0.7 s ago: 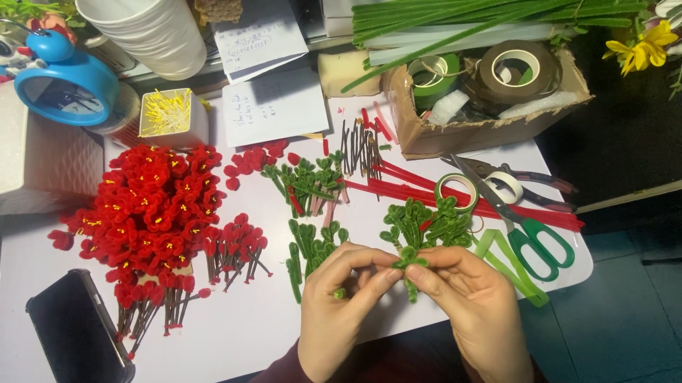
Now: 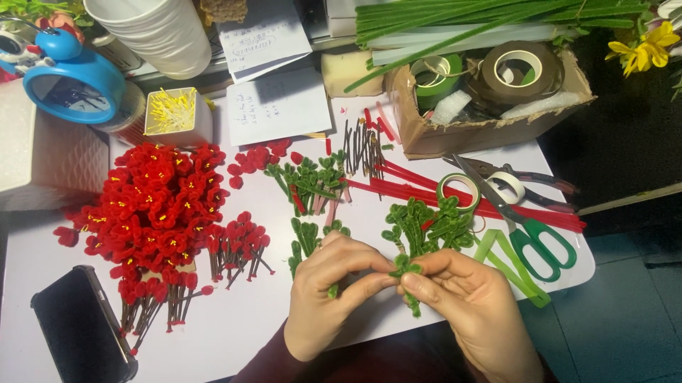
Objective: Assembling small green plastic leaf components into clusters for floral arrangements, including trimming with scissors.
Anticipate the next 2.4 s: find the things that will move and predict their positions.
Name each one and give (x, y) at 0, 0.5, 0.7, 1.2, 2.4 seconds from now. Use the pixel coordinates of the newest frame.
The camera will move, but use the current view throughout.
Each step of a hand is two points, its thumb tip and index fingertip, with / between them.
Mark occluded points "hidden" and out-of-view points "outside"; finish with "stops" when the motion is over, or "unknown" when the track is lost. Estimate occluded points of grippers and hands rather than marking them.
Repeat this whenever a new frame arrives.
green pipe-cleaner leaf cluster: (406, 273) (404, 270) (406, 270) (402, 297) hidden
small green pipe-cleaner leaf piece: (332, 290) (336, 284) (348, 304) (337, 276) (345, 276)
light green floral tape strip: (511, 264) (511, 264) (511, 264) (511, 264) (478, 270)
left hand: (392, 276)/(393, 272) (392, 266)/(390, 271) (391, 265)/(392, 264) (393, 289)/(397, 280) (383, 253)/(391, 236)
right hand: (409, 283)/(408, 276) (406, 287)/(409, 274) (409, 285)/(414, 273) (405, 300)/(402, 299) (479, 225)/(484, 214)

